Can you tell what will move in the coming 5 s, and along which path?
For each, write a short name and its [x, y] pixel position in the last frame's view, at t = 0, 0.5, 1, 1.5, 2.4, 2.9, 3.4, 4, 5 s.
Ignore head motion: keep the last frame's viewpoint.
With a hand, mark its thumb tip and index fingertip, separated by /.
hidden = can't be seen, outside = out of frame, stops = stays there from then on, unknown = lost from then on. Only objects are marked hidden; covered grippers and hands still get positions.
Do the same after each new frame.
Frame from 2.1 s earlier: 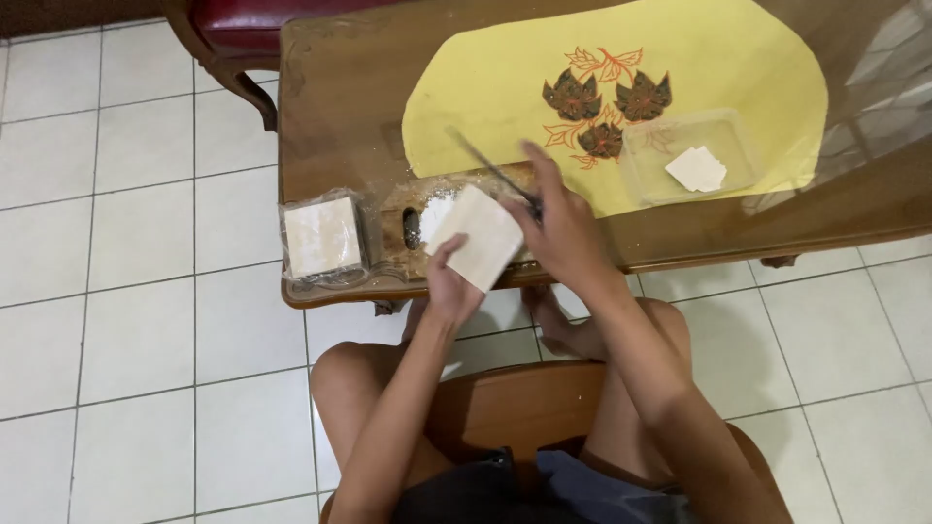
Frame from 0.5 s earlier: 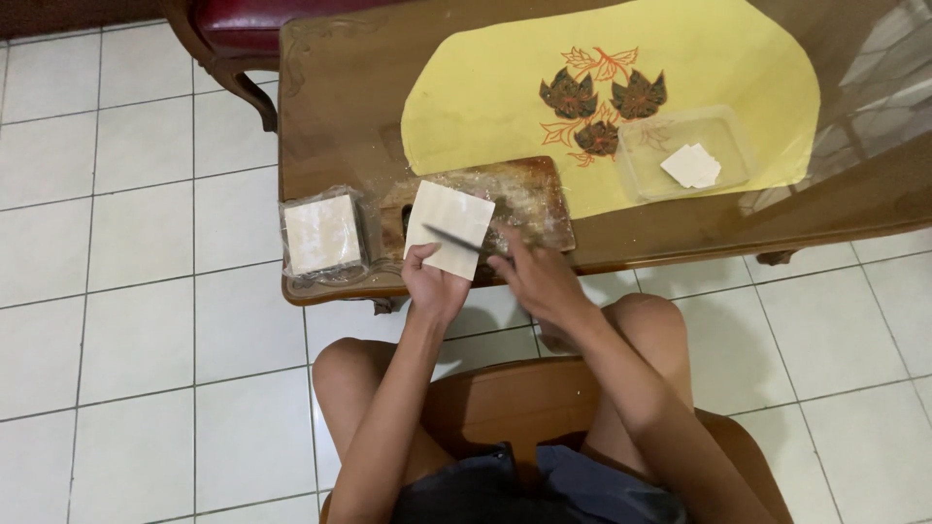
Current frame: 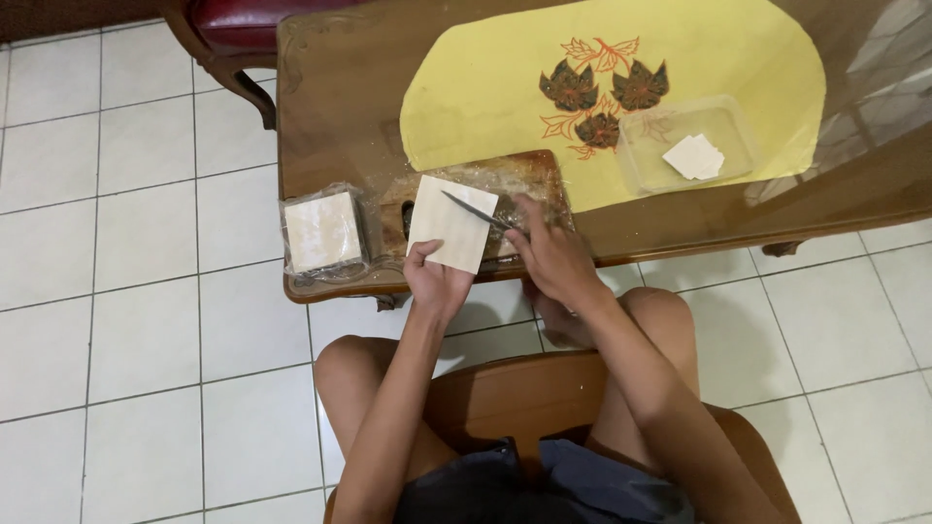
dark-bladed knife: [491, 220] [476, 245] [476, 238] [487, 219] [499, 213] [484, 231] [506, 210] [495, 218] [472, 252]
right hand: [508, 228]/[512, 197] [494, 255]/[494, 224] [492, 242]/[495, 217] [501, 230]/[506, 200] [502, 218]/[507, 190] [497, 241]/[500, 214] [518, 219]/[525, 192] [507, 232]/[512, 204] [491, 259]/[494, 225]

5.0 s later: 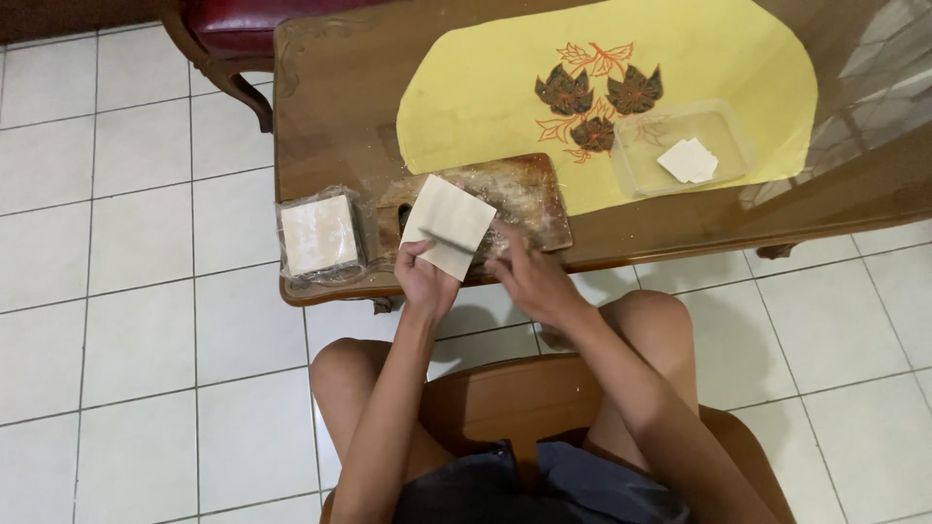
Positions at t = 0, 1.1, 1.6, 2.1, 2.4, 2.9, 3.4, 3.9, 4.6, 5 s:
dark-bladed knife: [470, 253] [489, 222] [488, 225] [491, 221] [492, 219] [500, 208] [473, 250] [471, 247] stops
right hand: [489, 261]/[491, 227] [499, 227]/[507, 201] [496, 234]/[506, 214] [500, 232]/[507, 205] [496, 228]/[504, 202] [511, 221]/[520, 194] [481, 262]/[487, 227] [485, 260]/[486, 223] [476, 257]/[481, 220] [477, 254]/[485, 213]

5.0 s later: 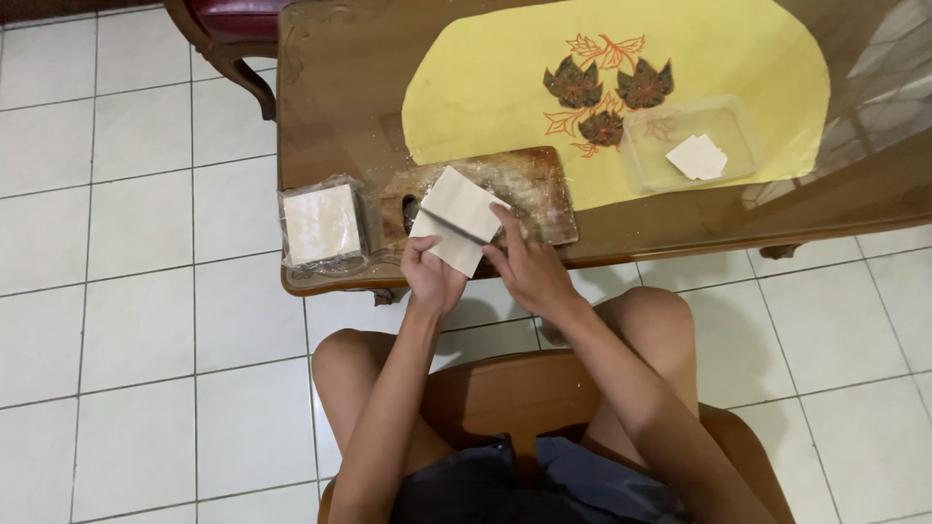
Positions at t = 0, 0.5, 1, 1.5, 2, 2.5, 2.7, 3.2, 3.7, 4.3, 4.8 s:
dark-bladed knife: [472, 237] [491, 219] [497, 212] [470, 249] [476, 244] [496, 214] [489, 230] [493, 224] [515, 206] [499, 225] [497, 222]
right hand: [483, 247]/[491, 205] [499, 225]/[514, 188] [508, 222]/[524, 181] [487, 259]/[496, 213] [487, 256]/[495, 210] [511, 226]/[526, 181] [500, 240]/[512, 194] [503, 233]/[520, 185] [522, 218]/[547, 166] [505, 234]/[519, 186] [507, 227]/[521, 182]

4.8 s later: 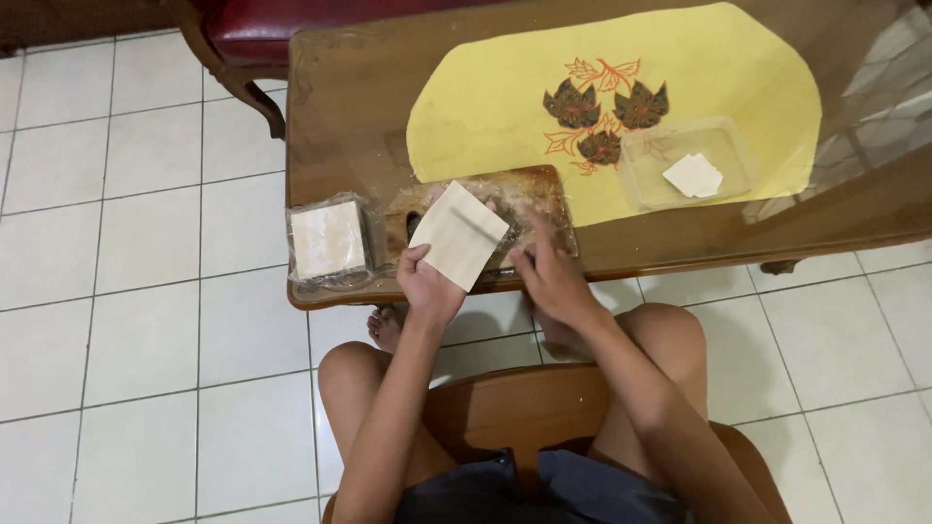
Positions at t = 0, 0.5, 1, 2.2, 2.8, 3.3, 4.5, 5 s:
dark-bladed knife: [498, 242] [509, 228] [528, 216] [503, 296] [472, 268] [475, 261] [494, 234] [481, 243]
left hand: [428, 244]/[448, 211] [425, 244]/[446, 209] [447, 237]/[470, 220] [413, 223]/[462, 197] [439, 237]/[462, 198] [450, 243]/[469, 202] [442, 250]/[462, 217] [443, 247]/[462, 211]
right hand: [508, 247]/[522, 203] [513, 237]/[534, 193] [502, 253]/[511, 238] [482, 286]/[477, 278] [487, 279]/[502, 257] [485, 272]/[499, 244] [498, 241]/[501, 203] [491, 255]/[495, 212]

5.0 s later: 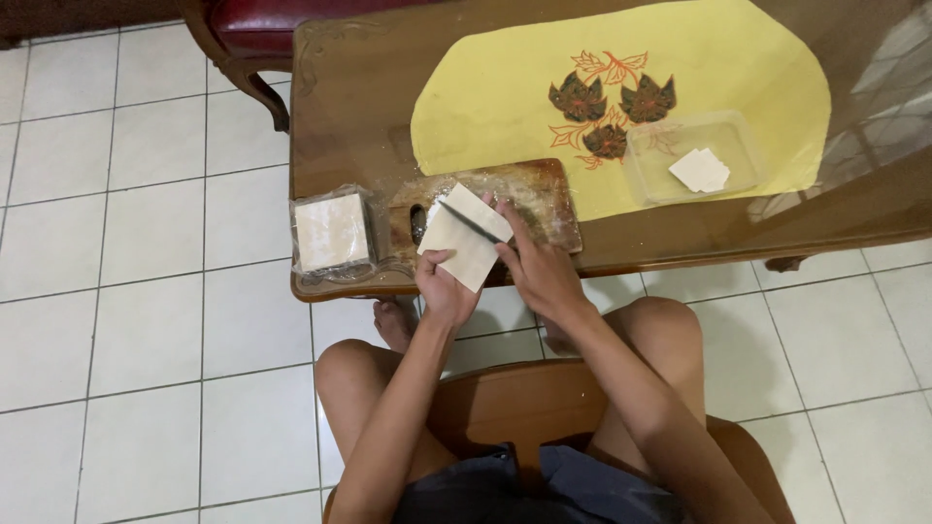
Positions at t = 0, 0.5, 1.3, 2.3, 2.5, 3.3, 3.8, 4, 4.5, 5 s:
dark-bladed knife: [485, 233] [501, 215] [486, 240] [494, 235] [512, 220] [493, 235] [513, 218] [489, 238] [504, 222] [514, 217]
left hand: [446, 237]/[466, 201] [449, 248]/[467, 218] [442, 242]/[461, 214] [442, 247]/[458, 217] [442, 246]/[459, 216] [444, 244]/[461, 214] [445, 247]/[462, 217] [443, 248]/[459, 219] [440, 246]/[457, 218] [437, 236]/[456, 204]
right hand: [495, 245]/[499, 202] [508, 224]/[514, 186] [499, 249]/[501, 207] [505, 243]/[512, 200] [524, 230]/[536, 185] [505, 248]/[514, 201] [506, 233]/[516, 191] [497, 246]/[505, 196] [511, 228]/[523, 186] [526, 222]/[537, 182]

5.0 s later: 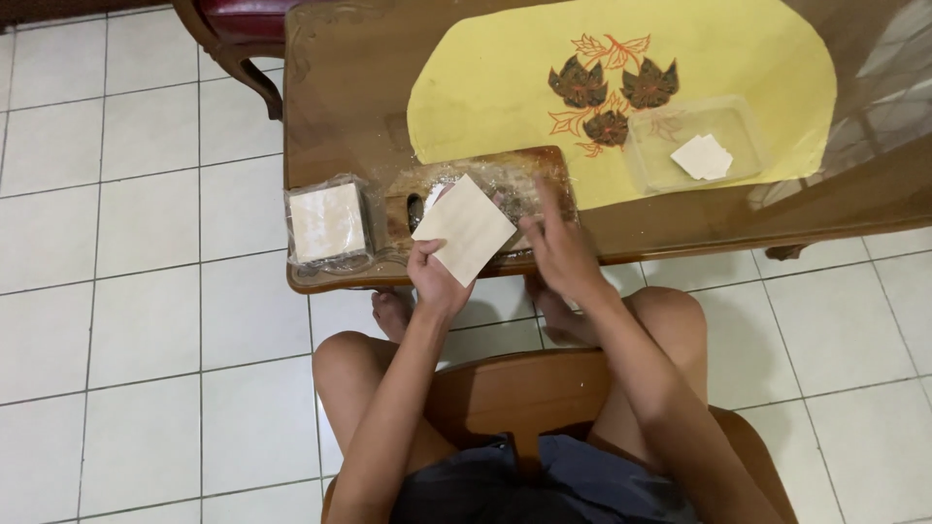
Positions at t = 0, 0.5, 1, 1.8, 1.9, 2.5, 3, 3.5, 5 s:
dark-bladed knife: [513, 210] [482, 235] [509, 204] [487, 230] [473, 241] [473, 242] [490, 223] stops
left hand: [435, 230]/[454, 197] [444, 236]/[460, 209] [447, 239]/[461, 216] [444, 234]/[460, 210] [444, 233]/[462, 206] [447, 236]/[461, 210] [439, 234]/[459, 206] [438, 233]/[454, 203] [429, 230]/[446, 195]
right hand: [524, 215]/[535, 174] [495, 243]/[503, 194] [522, 213]/[534, 175] [495, 235]/[505, 188] [482, 252]/[489, 199] [481, 250]/[488, 198] [498, 227]/[508, 184] [499, 230]/[509, 187] [500, 229]/[510, 191]

